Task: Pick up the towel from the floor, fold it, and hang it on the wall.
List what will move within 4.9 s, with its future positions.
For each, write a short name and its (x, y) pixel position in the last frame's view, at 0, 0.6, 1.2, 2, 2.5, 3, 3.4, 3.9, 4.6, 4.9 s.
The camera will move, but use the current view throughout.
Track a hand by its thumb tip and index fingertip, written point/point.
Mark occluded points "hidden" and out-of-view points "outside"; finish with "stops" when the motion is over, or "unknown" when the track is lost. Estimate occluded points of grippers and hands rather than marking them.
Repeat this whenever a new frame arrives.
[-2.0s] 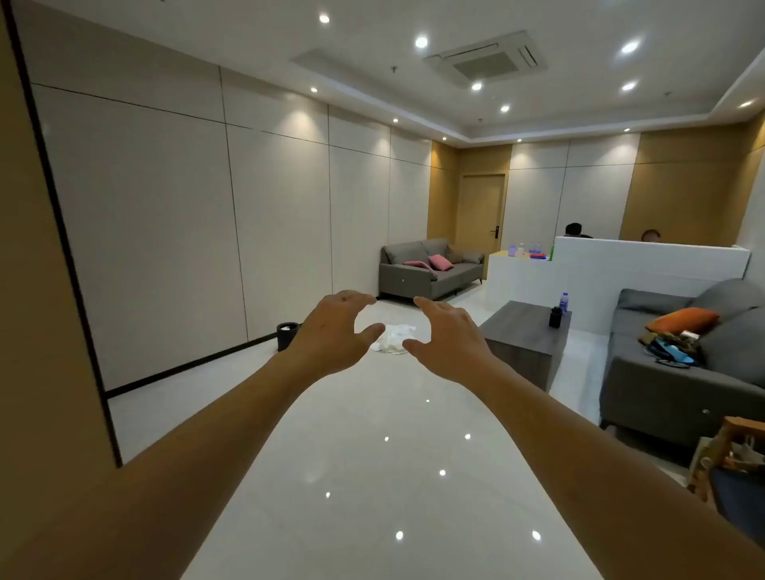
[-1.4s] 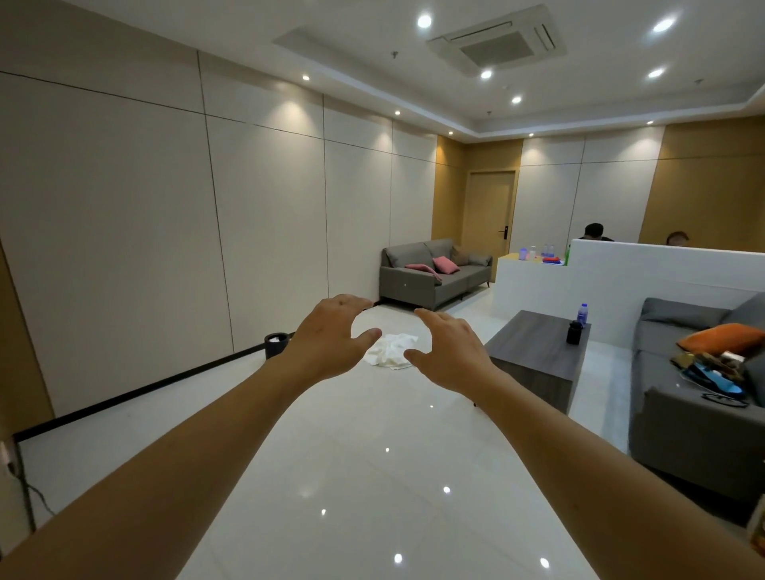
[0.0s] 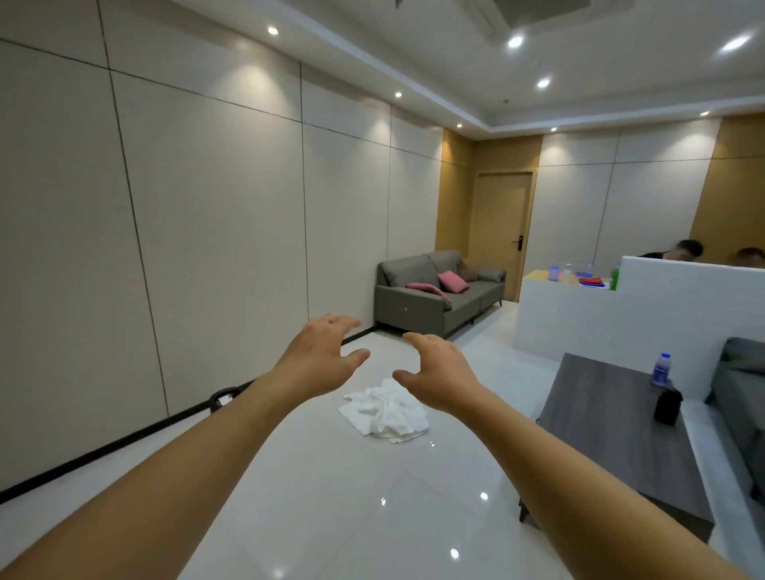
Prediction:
white towel: hidden hidden hidden hidden hidden (390, 403) (387, 406) (385, 351) (419, 297) (456, 302)
left hand: (366, 347)/(358, 318) (369, 301)/(364, 288) (361, 298)/(358, 292) (363, 325)/(361, 325) (359, 354)/(356, 357) (365, 406)/(363, 410) (367, 406)/(365, 409) (376, 337)/(377, 338) (415, 259)/(416, 259) (438, 254)/(443, 252)
right hand: (391, 370)/(405, 330) (383, 319)/(391, 301) (376, 307)/(381, 298) (380, 336)/(385, 337) (373, 359)/(377, 365) (376, 414)/(379, 419) (374, 412)/(375, 410) (385, 339)/(386, 338) (417, 279)/(420, 279) (461, 289)/(461, 289)

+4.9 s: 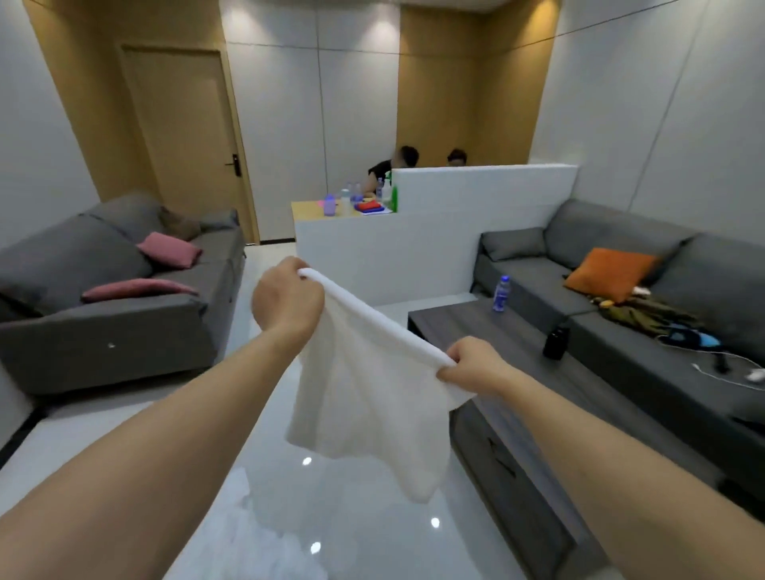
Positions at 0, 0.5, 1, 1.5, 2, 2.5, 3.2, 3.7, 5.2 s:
white towel: (377, 383) (553, 383) (585, 340) (544, 304) (542, 282) (501, 280) (500, 244) (542, 337) (569, 425)
left hand: (300, 281)/(310, 265) (551, 298)/(569, 298) (585, 256)/(592, 253) (577, 231)/(576, 231) (577, 210)/(573, 211) (477, 213)/(478, 217) (491, 208)/(494, 210) (536, 348)/(540, 349) (556, 443)/(551, 453)
right hand: (440, 374)/(450, 377) (609, 333)/(614, 331) (597, 250)/(602, 255) (572, 229)/(577, 228) (573, 220)/(570, 229) (536, 232)/(543, 234) (562, 213)/(555, 213) (617, 338)/(606, 336) (630, 432)/(633, 437)

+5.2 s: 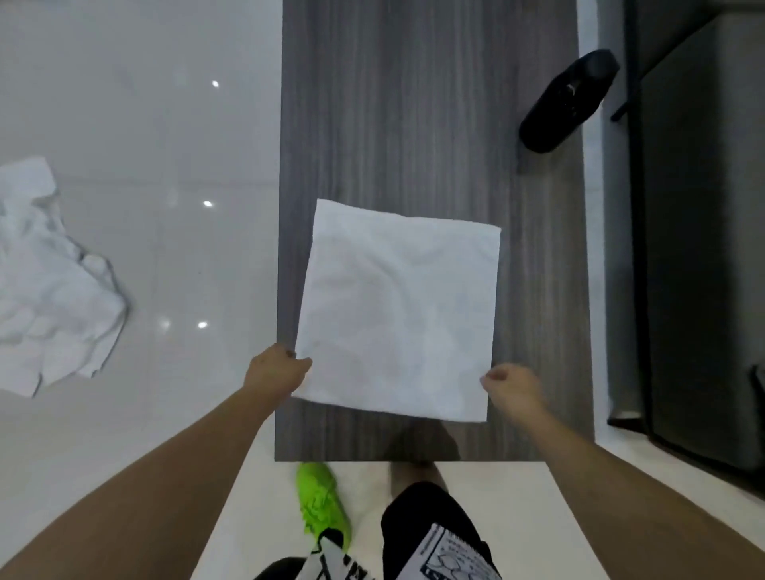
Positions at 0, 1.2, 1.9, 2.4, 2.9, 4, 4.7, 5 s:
white towel: (400, 313) (388, 288) hidden hidden hidden hidden hidden hidden
left hand: (308, 360)/(296, 366) (329, 345)/(329, 340) unknown
right hand: (483, 378)/(484, 382) (420, 343)/(418, 336) unknown

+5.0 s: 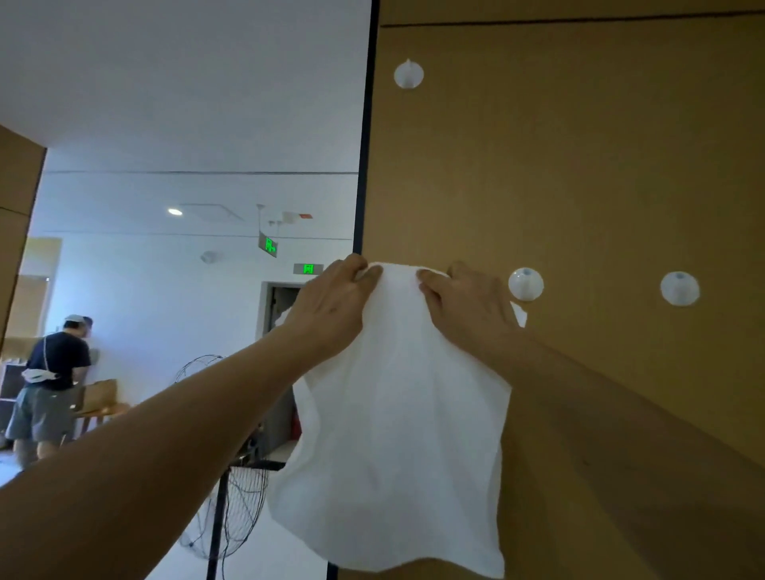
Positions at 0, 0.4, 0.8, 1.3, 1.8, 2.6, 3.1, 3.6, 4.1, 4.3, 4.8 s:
white towel: (398, 419) (389, 399) (396, 408) (393, 444) (335, 415) (294, 422) hidden hidden hidden hidden hidden
left hand: (359, 298)/(374, 262) (370, 291)/(375, 282) (383, 308)/(383, 311) (395, 358)/(388, 349) (354, 416)/(359, 380) unknown
right hand: (425, 283)/(418, 269) (423, 276)/(421, 289) (409, 289)/(405, 307) (395, 337)/(393, 345) (373, 414)/(394, 396) unknown

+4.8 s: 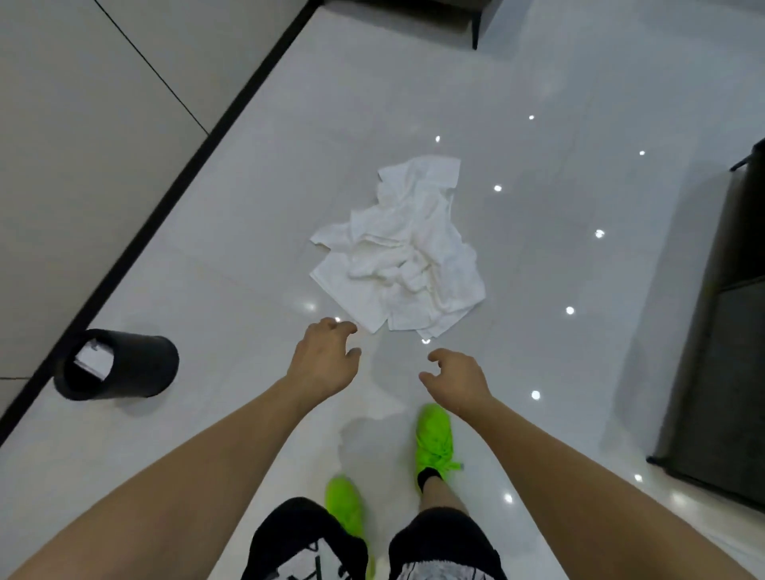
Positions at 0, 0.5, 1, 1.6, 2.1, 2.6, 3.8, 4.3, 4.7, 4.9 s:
white towel: hidden hidden (365, 300) (362, 280) (374, 230) (408, 209) hidden hidden hidden hidden
left hand: (355, 346)/(350, 324) (343, 317)/(343, 311) (334, 327)/(333, 325) (336, 308)/(336, 307) (366, 256)/(369, 247) (470, 144)/(494, 130) unknown
right hand: (421, 373)/(430, 356) (374, 335)/(380, 335) (371, 329)/(370, 335) (370, 316)/(368, 317) (391, 250)/(390, 254) (504, 125)/(495, 129) unknown

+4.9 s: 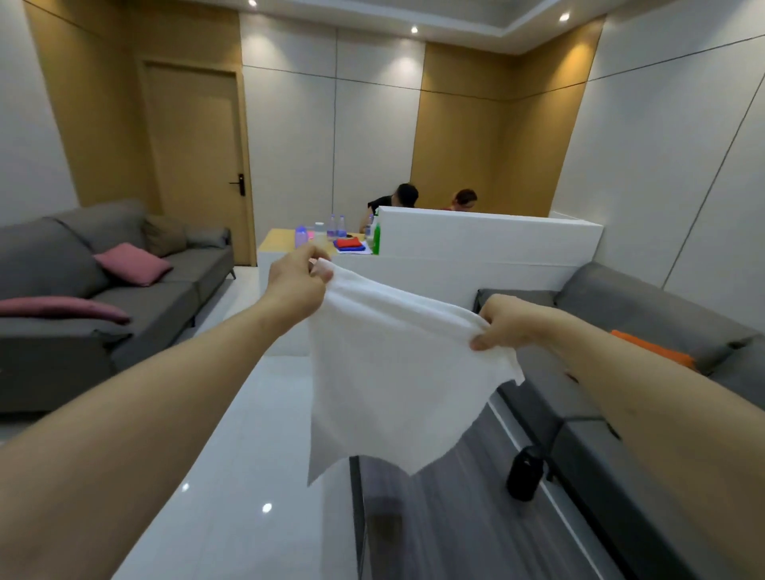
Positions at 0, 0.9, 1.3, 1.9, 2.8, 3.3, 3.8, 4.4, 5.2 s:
white towel: (394, 365) (437, 343) (451, 312) (496, 473) outside (516, 428) (525, 302) (512, 519) outside
left hand: (324, 264)/(331, 265) (363, 243)/(364, 245) (383, 234)/(386, 237) (432, 507)/(444, 512) outside (431, 312)/(429, 316) (458, 233)/(460, 236) (434, 560)/(442, 566) outside
right hand: (471, 346)/(482, 340) (490, 263)/(494, 269) (517, 263)/(511, 266) (594, 528)/(578, 529) outside (564, 335)/(558, 338) (598, 274)/(590, 277) (607, 568)/(593, 563) outside

